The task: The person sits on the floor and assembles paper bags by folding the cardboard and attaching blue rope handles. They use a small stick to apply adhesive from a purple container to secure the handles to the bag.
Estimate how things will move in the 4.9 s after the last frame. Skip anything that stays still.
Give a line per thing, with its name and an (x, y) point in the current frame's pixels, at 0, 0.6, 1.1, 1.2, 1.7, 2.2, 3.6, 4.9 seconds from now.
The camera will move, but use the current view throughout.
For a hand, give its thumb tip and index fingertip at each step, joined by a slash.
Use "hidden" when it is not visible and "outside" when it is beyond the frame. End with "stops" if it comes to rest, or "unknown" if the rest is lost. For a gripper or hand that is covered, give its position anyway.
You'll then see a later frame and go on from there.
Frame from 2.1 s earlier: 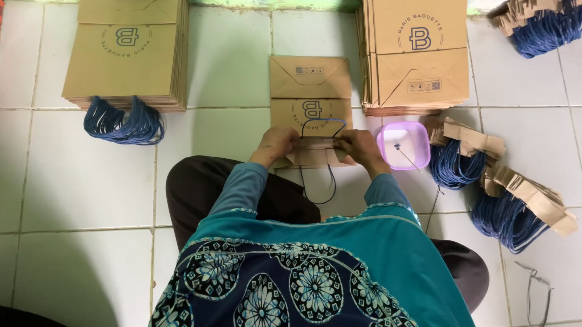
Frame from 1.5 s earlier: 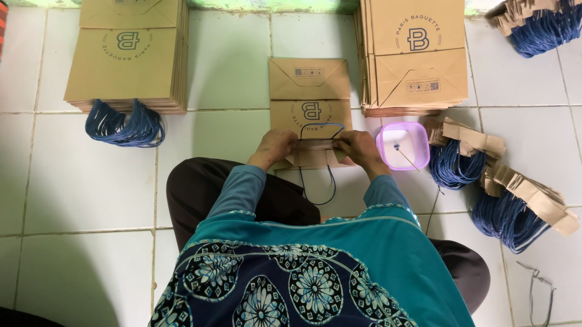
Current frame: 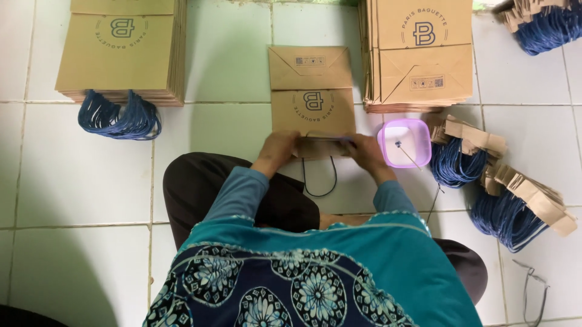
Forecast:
left hand: (293, 149)/(298, 137) (290, 137)/(297, 135) (292, 138)/(295, 138) (292, 137)/(297, 137) (290, 138)/(295, 138) (289, 138)/(296, 138) (312, 154)/(313, 132) (311, 135)/(309, 114)
right hand: (342, 143)/(342, 139) (343, 136)/(339, 133) (343, 136)/(339, 135) (343, 137)/(339, 135) (345, 137)/(340, 136) (343, 137)/(340, 138) (313, 147)/(315, 128) (306, 165)/(313, 142)

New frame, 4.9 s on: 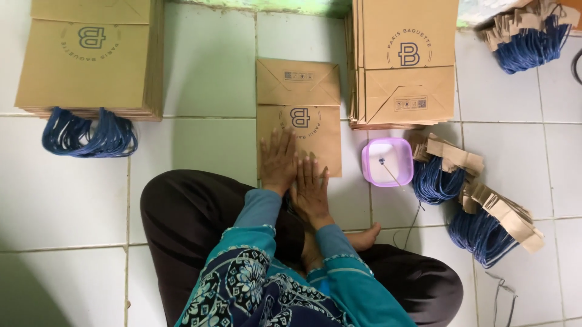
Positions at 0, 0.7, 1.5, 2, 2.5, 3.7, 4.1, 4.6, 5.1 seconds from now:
brown paper bag with blue handles: (299, 119) (299, 119) (301, 122) (304, 118) (303, 125) (307, 126) (306, 128) (305, 128) (305, 135)
left hand: (296, 153)/(295, 132) (297, 166)/(296, 145) (303, 164)/(305, 146) (307, 159)/(310, 141) (302, 170)/(297, 152) (305, 171)/(301, 153) (304, 186)/(303, 162) (278, 168)/(275, 156) (279, 178)/(274, 157)
right hand: (291, 183)/(298, 161) (299, 161)/(303, 143) (302, 174)/(306, 153) (302, 174)/(308, 153) (301, 177)/(307, 157) (303, 184)/(308, 164) (312, 178)/(312, 162) (341, 180)/(352, 167) (347, 181)/(351, 170)

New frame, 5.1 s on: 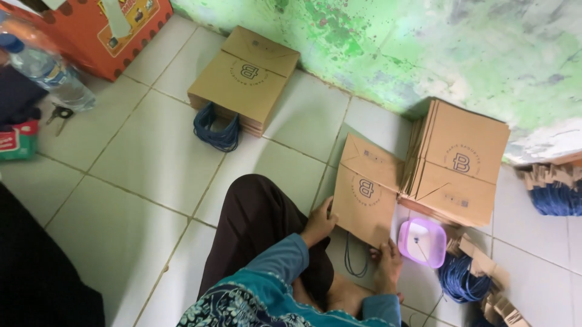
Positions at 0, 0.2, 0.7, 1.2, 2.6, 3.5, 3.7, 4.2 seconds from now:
brown paper bag with blue handles: (366, 190) (366, 184) (306, 108) (245, 73) (251, 78) stops
brown paper bag without handles: (461, 163) (461, 163) (461, 163) (461, 163) (461, 163) (461, 158) (428, 175) (364, 217)
left hand: (336, 214)/(336, 197) (331, 207)/(337, 188) (260, 129)/(262, 114) (188, 82)/(180, 78) (411, 177)/(407, 165) (444, 185)/(426, 168) (418, 192)/(401, 177) (349, 194)/(350, 183)
right hand: (384, 243)/(388, 236) (371, 239)/(379, 233) (318, 165)/(327, 159) (248, 112)/(272, 104) (470, 223)/(483, 223) (436, 208)/(444, 206) (407, 212)/(405, 215) (423, 267)/(420, 268)

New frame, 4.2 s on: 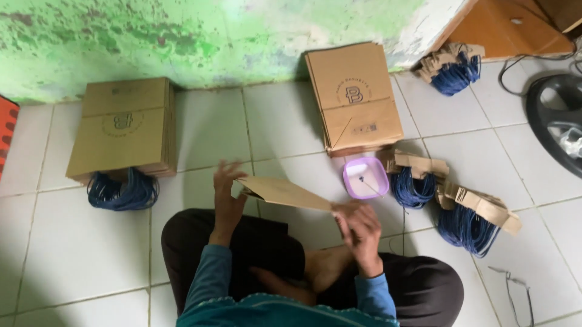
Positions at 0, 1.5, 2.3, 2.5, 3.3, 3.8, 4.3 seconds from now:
brown paper bag without handles: (286, 193) (288, 167) stops
blue rope handle with paper strip: hidden (436, 155) (440, 155) (441, 154) (459, 149) (401, 183) (353, 206)
left hand: (252, 185)/(247, 174) (278, 188)/(274, 174) (397, 167)/(412, 146) (399, 162)/(406, 151) (417, 160)/(427, 144) (367, 202)/(366, 180) (332, 227)/(326, 207)
right hand: (334, 213)/(332, 215) (359, 197)/(361, 191) (425, 195)/(430, 200) (424, 195)/(432, 198) (444, 191)/(445, 190) (407, 213)/(407, 208) (372, 219)/(371, 221)

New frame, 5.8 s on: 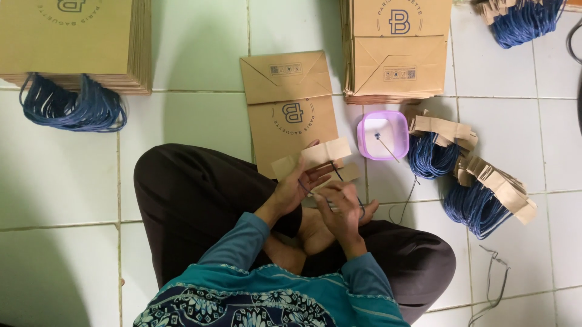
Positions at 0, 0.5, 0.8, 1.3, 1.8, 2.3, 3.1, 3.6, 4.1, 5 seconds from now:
blue rope handle with paper strip: (311, 159) (300, 155) (300, 153) (306, 157) (310, 159) (307, 159) (307, 159) (311, 160) stops
small glue stick: (387, 149) (387, 149) (387, 149) (388, 151) (384, 150) (385, 151) (386, 151) (325, 174) (311, 178) (346, 166)
left hand: (299, 154)/(316, 142) (291, 149)/(296, 135) (292, 149)/(303, 136) (305, 160)/(323, 158) (308, 156)/(333, 162) (316, 167)/(330, 162) (317, 169)/(328, 160) (321, 180)/(328, 159) (325, 177)/(331, 161) (328, 179)/(335, 164)
right hand: (316, 191)/(320, 188) (314, 197)/(327, 170) (369, 168)/(375, 164) (395, 161)/(398, 158) (395, 161)/(394, 160) (395, 161)/(394, 161) (397, 166)/(398, 164) (341, 189)/(342, 191) (328, 191)/(336, 188) (359, 185)/(359, 183)

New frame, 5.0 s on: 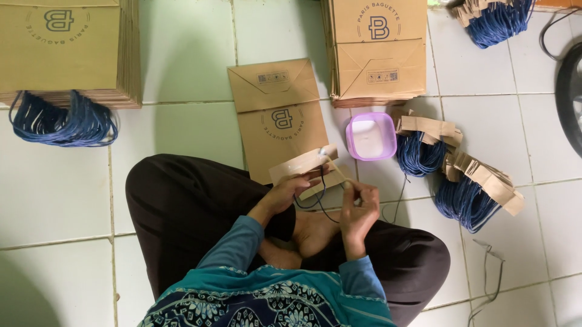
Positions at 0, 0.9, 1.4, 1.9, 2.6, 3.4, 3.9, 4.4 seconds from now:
small glue stick: (336, 167) (345, 169) (327, 176) (314, 180) (325, 177) (321, 178) (347, 167) (334, 174)
left hand: (318, 180)/(325, 166) (317, 180)/(326, 173) (311, 182)/(320, 175) (308, 179)/(318, 164) (307, 178)/(321, 164) (305, 179)/(315, 166) (308, 178)/(326, 168) (309, 181)/(324, 172)
right hand: (349, 184)/(349, 183) (358, 188)/(355, 185) (344, 193)/(344, 191) (329, 196)/(328, 193) (342, 195)/(340, 193) (337, 196)/(334, 190) (357, 188)/(356, 184) (347, 190)/(346, 186)

